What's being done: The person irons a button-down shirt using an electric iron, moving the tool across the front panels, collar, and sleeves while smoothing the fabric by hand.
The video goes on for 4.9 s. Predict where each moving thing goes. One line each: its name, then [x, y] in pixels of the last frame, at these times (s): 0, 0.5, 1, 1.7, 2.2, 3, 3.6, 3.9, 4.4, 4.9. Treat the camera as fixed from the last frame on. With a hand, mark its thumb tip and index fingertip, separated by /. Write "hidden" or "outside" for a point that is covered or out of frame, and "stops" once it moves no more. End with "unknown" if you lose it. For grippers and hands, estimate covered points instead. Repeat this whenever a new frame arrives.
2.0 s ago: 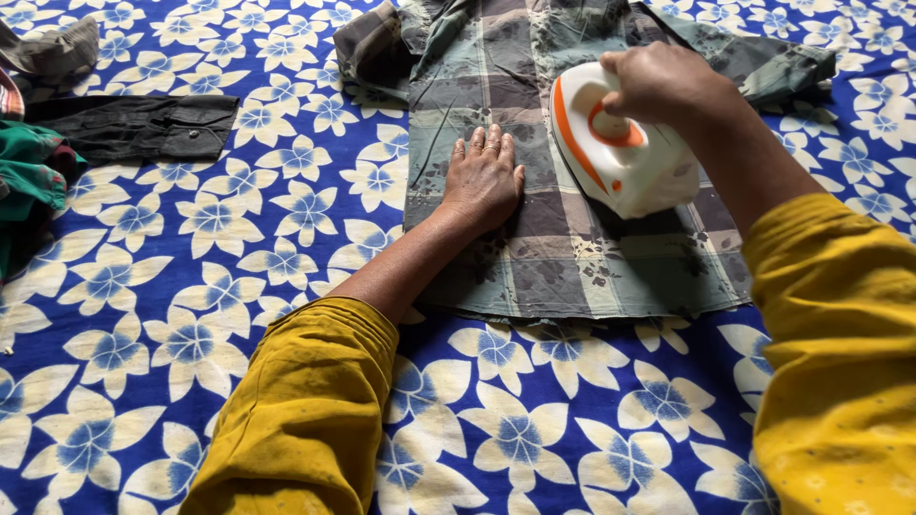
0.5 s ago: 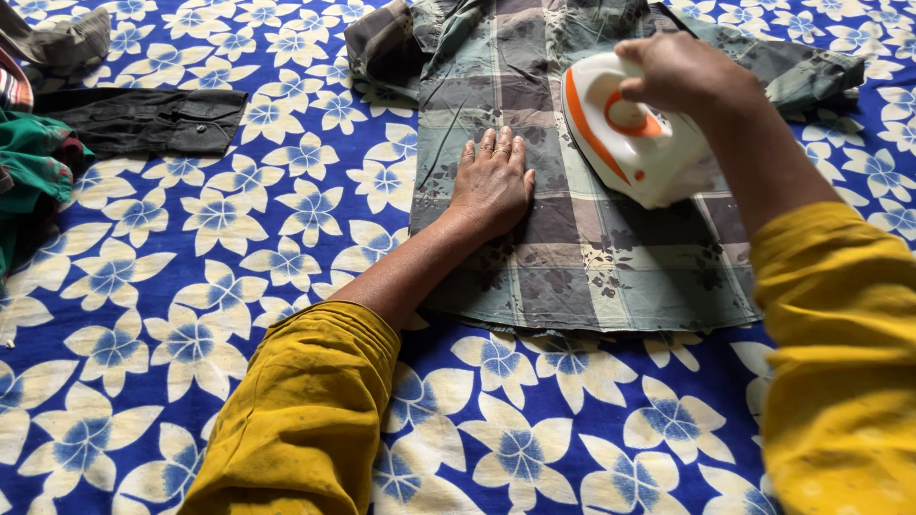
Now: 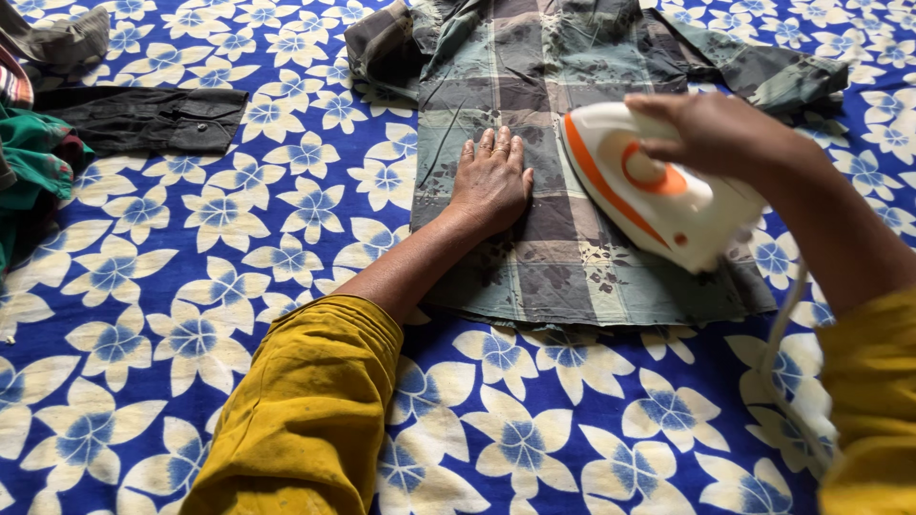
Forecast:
white and orange electric iron: [660, 186] [628, 145] [631, 165] [658, 181] [677, 136] [855, 213] stops
grey-green plaid button-down shirt: [575, 154] [575, 154] [575, 154] [575, 154] [575, 154] [554, 156] [553, 151] [567, 146] [563, 145] [553, 138]
left hand: [527, 170]/[513, 136] [527, 170]/[511, 135] [526, 169]/[511, 133] [526, 168]/[510, 133] [519, 171]/[505, 136] [539, 334]/[565, 303] [561, 317]/[566, 301] [609, 478]/[650, 417] [597, 358]/[610, 281] [581, 301]/[577, 293]
right hand: [643, 150]/[634, 107] [608, 105]/[603, 60] [610, 121]/[611, 78] [639, 141]/[628, 95] [677, 101]/[661, 60] [738, 308]/[707, 278] [733, 280]/[732, 274] [763, 281]/[751, 272] [774, 253]/[773, 245] [752, 277]/[720, 250]

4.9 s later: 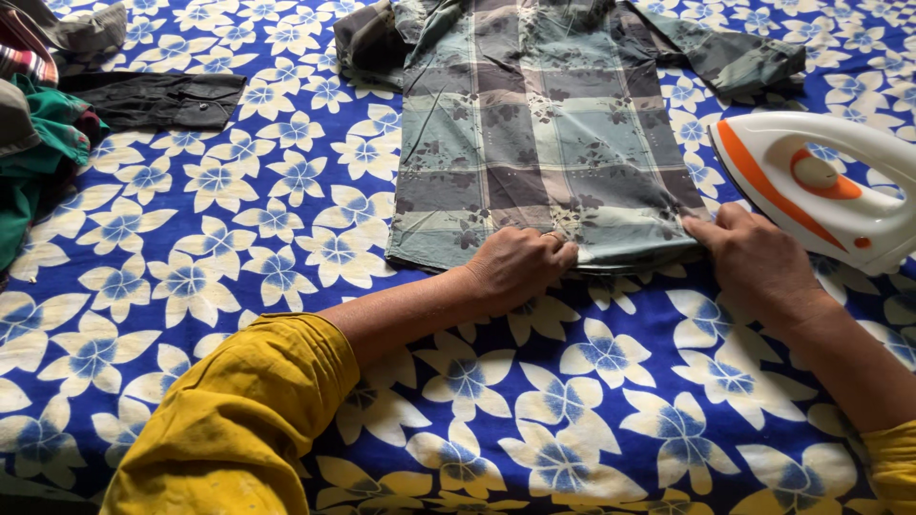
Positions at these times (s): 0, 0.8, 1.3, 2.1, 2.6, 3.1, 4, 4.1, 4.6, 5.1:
white and orange electric iron: [819, 186] [819, 186] [819, 186] [819, 186] [820, 177] [769, 200] [720, 224] [738, 255] [648, 155] [656, 217]
grey-green plaid button-down shirt: [535, 114] [569, 167] [561, 177] stops
left hand: [560, 258]/[557, 251] [448, 320]/[486, 290] [555, 194]/[561, 170] [547, 160]/[538, 125] [656, 392]/[705, 361] [499, 147]/[483, 114] [491, 180]/[474, 143] [493, 183]/[475, 146] [493, 180]/[475, 145] [459, 161]/[442, 131]
right hand: [715, 238]/[687, 216] [838, 332]/[822, 303] [540, 131]/[550, 95] [548, 177]/[561, 138] [825, 154]/[830, 128] [791, 183]/[785, 129] [722, 207]/[726, 151] [736, 236]/[744, 176] [638, 129]/[630, 80] [659, 193]/[645, 141]

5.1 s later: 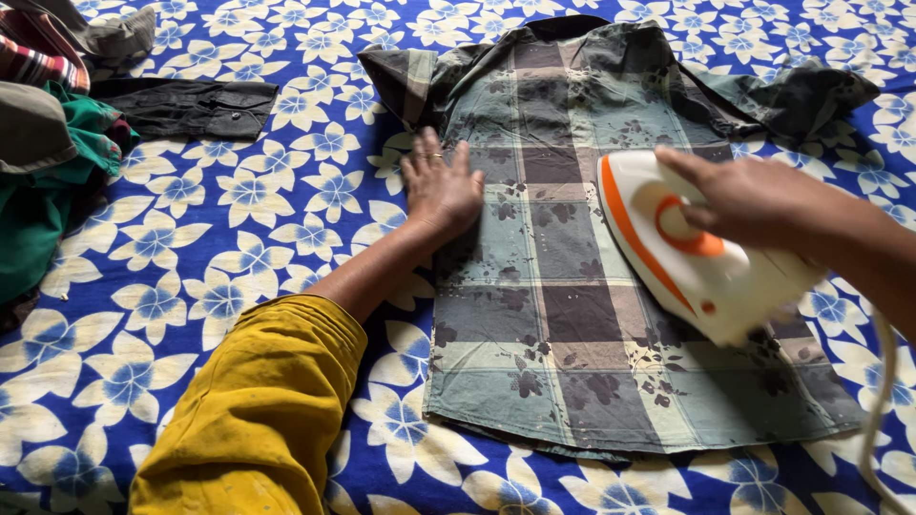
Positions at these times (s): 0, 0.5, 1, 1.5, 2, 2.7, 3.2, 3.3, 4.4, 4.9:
white and orange electric iron: [694, 243] [631, 200] [604, 254] [559, 207] [546, 265] [501, 195] [468, 255] [460, 231] [453, 305] [446, 316]
left hand: [476, 172]/[456, 140] [452, 151]/[460, 129] [449, 149]/[461, 125] [449, 147]/[459, 130] [433, 134]/[446, 116] [543, 136]/[530, 136] [503, 217]/[500, 192] [495, 185]/[484, 144] [492, 239]/[457, 194] [473, 251]/[447, 216]
right hand: [693, 214]/[677, 157] [623, 169]/[601, 116] [585, 218]/[595, 177] [539, 171]/[543, 130] [525, 228]/[520, 166] [644, 215]/[646, 169] [694, 155]/[716, 128] [684, 152]/[701, 131] [685, 167]/[707, 152] [684, 172]/[704, 156]

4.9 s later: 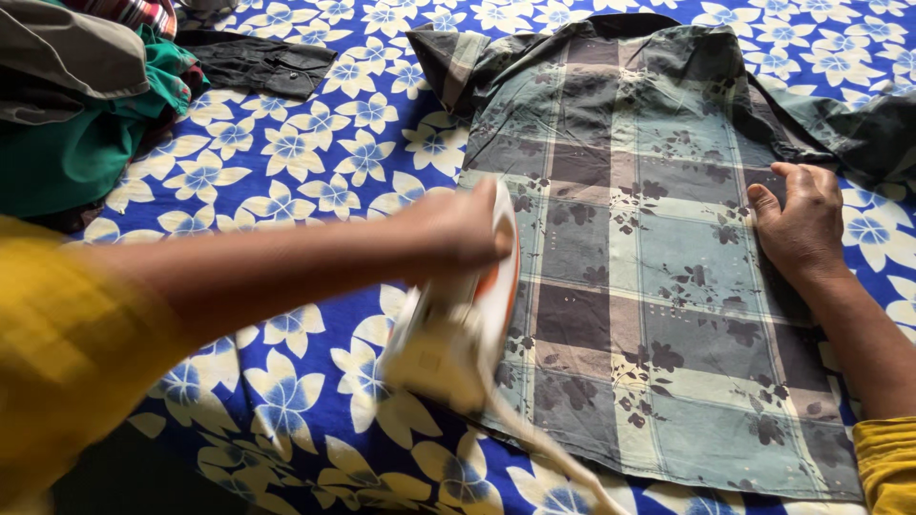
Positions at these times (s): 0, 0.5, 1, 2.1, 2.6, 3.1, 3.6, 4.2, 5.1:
white and orange electric iron: [455, 303] [454, 305] [532, 163] [532, 163] [532, 163] [532, 163] [532, 163] [532, 163] [675, 288]
grey-green plaid button-down shirt: [627, 229] [627, 229] [627, 229] [626, 172] [649, 159] [632, 161] [634, 166] [658, 169] [658, 169]
left hand: [494, 243]/[475, 204] [491, 254]/[481, 197] [503, 125]/[507, 116] [483, 91]/[486, 41] [468, 282]/[475, 281] [582, 358]/[616, 296] [604, 387]/[647, 355] [570, 318]/[577, 331] [525, 215]/[541, 199]
right hand: [749, 190]/[777, 174] [752, 194]/[778, 180] [763, 169]/[784, 154] [697, 91]/[706, 70] [797, 230]/[828, 203] [848, 327]/[869, 305] [804, 358]/[820, 380] [666, 177]/[673, 153] [695, 263]/[680, 187]

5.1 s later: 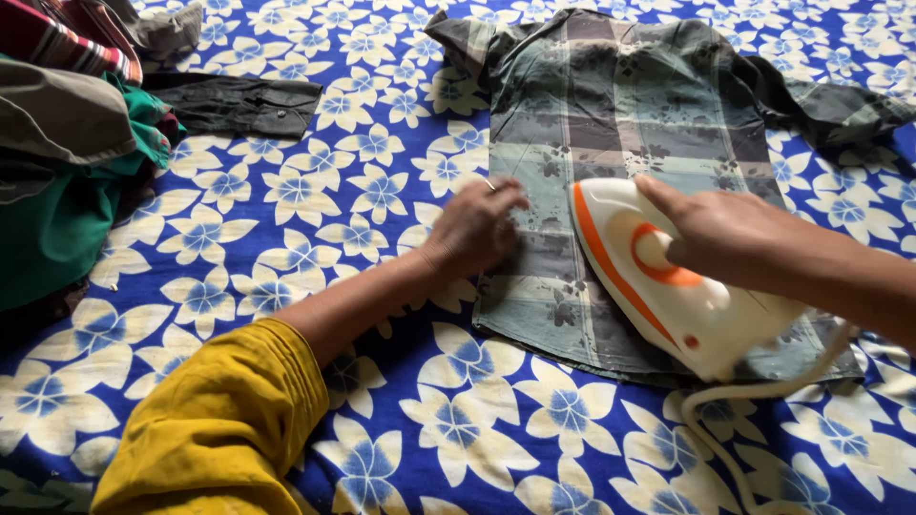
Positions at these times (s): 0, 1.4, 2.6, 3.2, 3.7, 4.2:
white and orange electric iron: [673, 275] [580, 159] [547, 118] [533, 241] [548, 191] [551, 139]
left hand: [510, 221]/[524, 204] [478, 87]/[497, 57] [478, 94]/[482, 73] [470, 123]/[505, 110] [467, 102]/[497, 79] [481, 91]/[506, 69]
right hand: [678, 250]/[654, 182] [576, 141]/[557, 88] [538, 99]/[521, 49] [520, 216]/[519, 169] [533, 159]/[537, 121] [546, 96]/[549, 82]

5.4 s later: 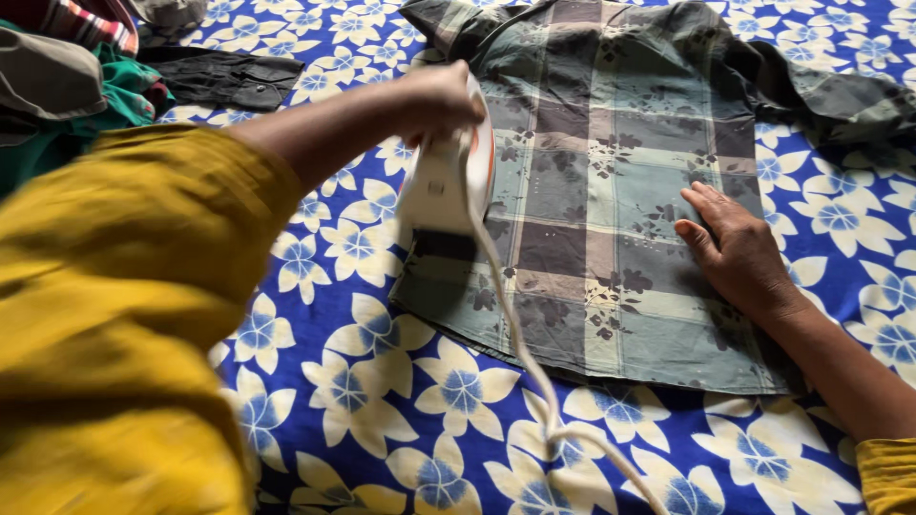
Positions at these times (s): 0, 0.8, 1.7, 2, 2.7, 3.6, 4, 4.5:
white and orange electric iron: [451, 160] [445, 145] [488, 247] [538, 158] [519, 302] [548, 130] [534, 239] [523, 260]
left hand: [473, 126]/[460, 81] [472, 113]/[461, 68] [517, 201]/[521, 159] [575, 108]/[564, 97] [563, 256]/[545, 204] [582, 81]/[568, 73] [572, 190]/[551, 192] [556, 221]/[537, 168]

